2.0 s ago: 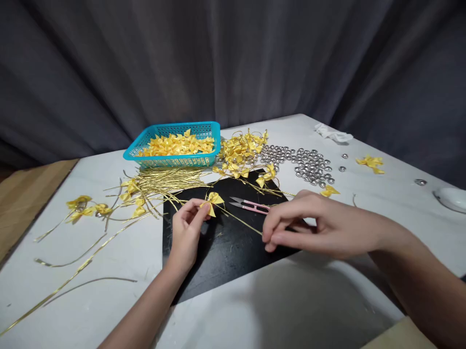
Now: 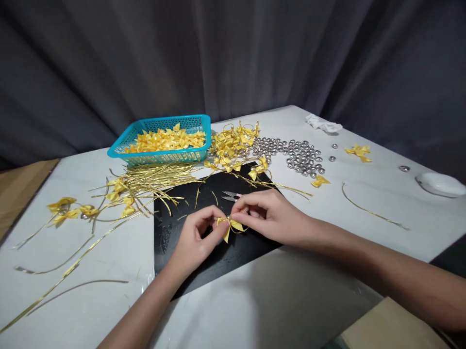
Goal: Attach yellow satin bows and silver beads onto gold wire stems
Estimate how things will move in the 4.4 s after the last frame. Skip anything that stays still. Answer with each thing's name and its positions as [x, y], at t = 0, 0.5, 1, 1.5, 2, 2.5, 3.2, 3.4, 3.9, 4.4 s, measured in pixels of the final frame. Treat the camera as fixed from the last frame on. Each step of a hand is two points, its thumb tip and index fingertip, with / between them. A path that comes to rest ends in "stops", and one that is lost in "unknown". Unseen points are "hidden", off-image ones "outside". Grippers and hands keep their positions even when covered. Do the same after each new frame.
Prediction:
yellow satin bow: [229, 225] [229, 220] [230, 221] [231, 223] [232, 223] [234, 225] [237, 234] [237, 235] [238, 235] [233, 223]
gold wire stem: [239, 231] [241, 226] [244, 228] [245, 229] [245, 229] [250, 233] [254, 241] [254, 241] [252, 235] [244, 220]
left hand: [234, 220]/[227, 231] [233, 220]/[228, 226] [234, 220]/[229, 229] [235, 222]/[231, 229] [233, 221]/[229, 228] [234, 224]/[227, 233] [236, 232]/[230, 239] [236, 234]/[232, 242] [237, 238]/[231, 247] [233, 223]/[225, 233]
right hand: [232, 217]/[235, 224] [233, 210]/[236, 217] [234, 215]/[237, 221] [235, 216]/[238, 223] [233, 216]/[236, 220] [237, 221]/[244, 225] [231, 231]/[244, 229] [231, 237]/[246, 232] [230, 233]/[243, 230] [230, 212]/[242, 215]

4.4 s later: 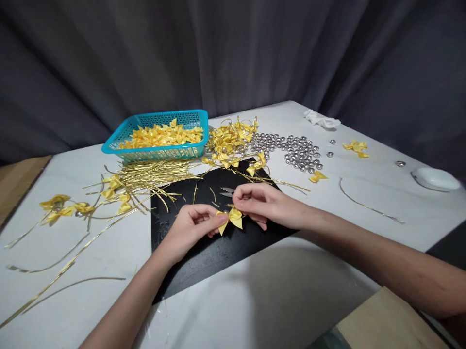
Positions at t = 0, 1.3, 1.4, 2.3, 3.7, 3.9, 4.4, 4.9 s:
yellow satin bow: [231, 218] [217, 199] [217, 199] [218, 201] [219, 204] stops
gold wire stem: [242, 215] [216, 226] [216, 225] [226, 235] [219, 235] [224, 242] [227, 238] [215, 230]
left hand: [231, 219]/[223, 229] [217, 201]/[211, 211] [215, 200]/[210, 211] [215, 202]/[210, 214] [218, 203]/[208, 221] stops
right hand: [229, 207]/[241, 210] [226, 231]/[222, 234] [228, 225]/[225, 231] [254, 202]/[255, 205] [234, 256]/[221, 262] [230, 231]/[223, 237] [223, 250]/[209, 247] [219, 237]/[214, 230]

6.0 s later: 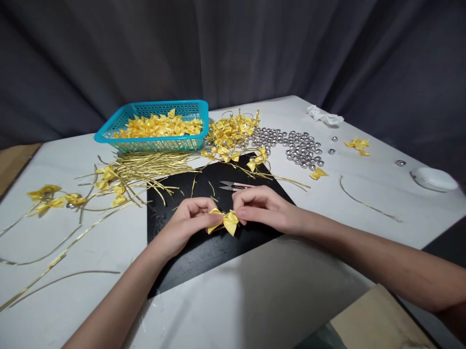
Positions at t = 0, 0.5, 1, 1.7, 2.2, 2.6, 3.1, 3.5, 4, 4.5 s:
yellow satin bow: [226, 221] [230, 226] [232, 229] [231, 227] [231, 224] [231, 220] [231, 219] [233, 223] [236, 229] [237, 230]
left hand: [226, 217]/[215, 226] [231, 224]/[220, 231] [233, 226]/[222, 235] [234, 228]/[223, 232] [235, 223]/[224, 230] [233, 217]/[223, 227] [232, 216]/[226, 225] [234, 220]/[225, 228] [238, 233]/[231, 237] [236, 231]/[231, 239]
right hand: [233, 213]/[247, 222] [231, 220]/[248, 228] [230, 221]/[249, 227] [226, 218]/[242, 224] [233, 217]/[232, 218] [232, 213]/[232, 216] [232, 214]/[232, 215] [235, 216]/[233, 219] [241, 223]/[234, 226] [239, 223]/[235, 227]

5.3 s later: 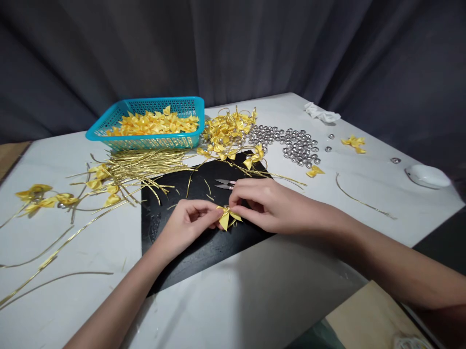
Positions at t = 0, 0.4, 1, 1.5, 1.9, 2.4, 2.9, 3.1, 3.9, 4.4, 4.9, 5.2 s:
yellow satin bow: [228, 215] [228, 218] [229, 224] [227, 222] [226, 222] [225, 219] [225, 221] [226, 223] [217, 203] [226, 213] [226, 213] [214, 202]
gold wire stem: [234, 224] [233, 227] [233, 230] [232, 231] [232, 232] [230, 231] [230, 233] [229, 235] [217, 219] [228, 229] [228, 229] [231, 206]
left hand: [228, 213]/[226, 225] [230, 215]/[227, 223] [234, 222]/[227, 230] [232, 218]/[224, 227] [230, 224]/[226, 225] [229, 219]/[224, 224] [230, 224]/[225, 229] [230, 227]/[225, 229] [215, 201]/[211, 209] [227, 216]/[221, 219] [225, 212]/[218, 220] [212, 198]/[211, 208]
right hand: [234, 208]/[236, 215] [235, 211]/[235, 216] [237, 216]/[237, 224] [230, 217]/[232, 219] [233, 219]/[232, 222] [228, 217]/[232, 221] [230, 220]/[231, 222] [230, 220]/[234, 223] [233, 197]/[231, 207] [232, 190]/[230, 201] [235, 192]/[236, 200] [245, 208]/[254, 218]

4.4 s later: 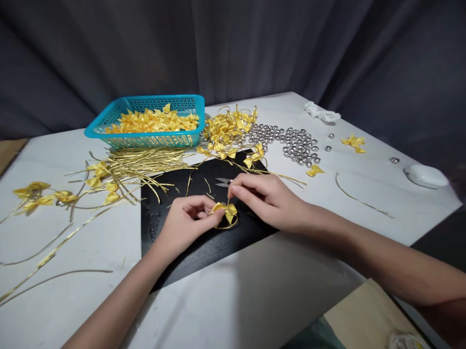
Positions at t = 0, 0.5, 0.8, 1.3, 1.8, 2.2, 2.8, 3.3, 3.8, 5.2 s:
yellow satin bow: [226, 211] [226, 211] [214, 200] [221, 204] [224, 208] [225, 210] [228, 216] stops
gold wire stem: [228, 227] [228, 227] [231, 205] [227, 217] [226, 220] [226, 222] [227, 227] stops
left hand: [227, 214]/[221, 218] [225, 210]/[218, 219] [212, 196]/[211, 207] [222, 203]/[217, 211] [226, 207]/[223, 216] [226, 210]/[222, 218] [229, 213]/[224, 225] [231, 215]/[225, 227] [230, 215]/[225, 226] [231, 215]/[228, 224]
right hand: [233, 188]/[230, 199] [236, 191]/[237, 198] [245, 207]/[254, 217] [242, 199]/[240, 205] [231, 204]/[226, 208] [235, 207]/[228, 205] [234, 211]/[228, 213] stops

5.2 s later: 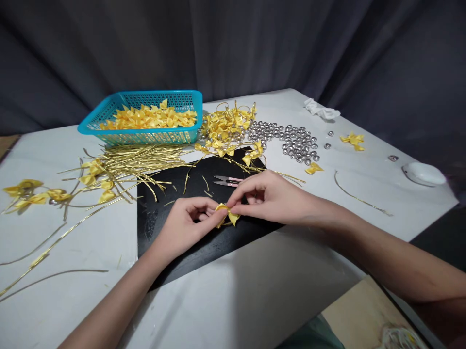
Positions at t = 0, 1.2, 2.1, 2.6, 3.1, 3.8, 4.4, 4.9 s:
yellow satin bow: [228, 214] [225, 203] [223, 206] [224, 208] [224, 213] [217, 203] [225, 215] [220, 210]
gold wire stem: [226, 224] hidden hidden hidden hidden [208, 198] [227, 225] [225, 217]
left hand: [230, 213]/[226, 222] [221, 201]/[221, 211] [225, 204]/[219, 205] [229, 209]/[226, 205] [229, 212]/[224, 206] [214, 202]/[207, 200] [224, 219]/[217, 216] [222, 210]/[216, 208]
right hand: [233, 211]/[228, 212] [232, 197]/[234, 202] [234, 207]/[236, 213] [232, 204]/[233, 208] [229, 205]/[230, 210] [222, 194]/[214, 196] [230, 196]/[232, 208] [229, 205]/[229, 218]

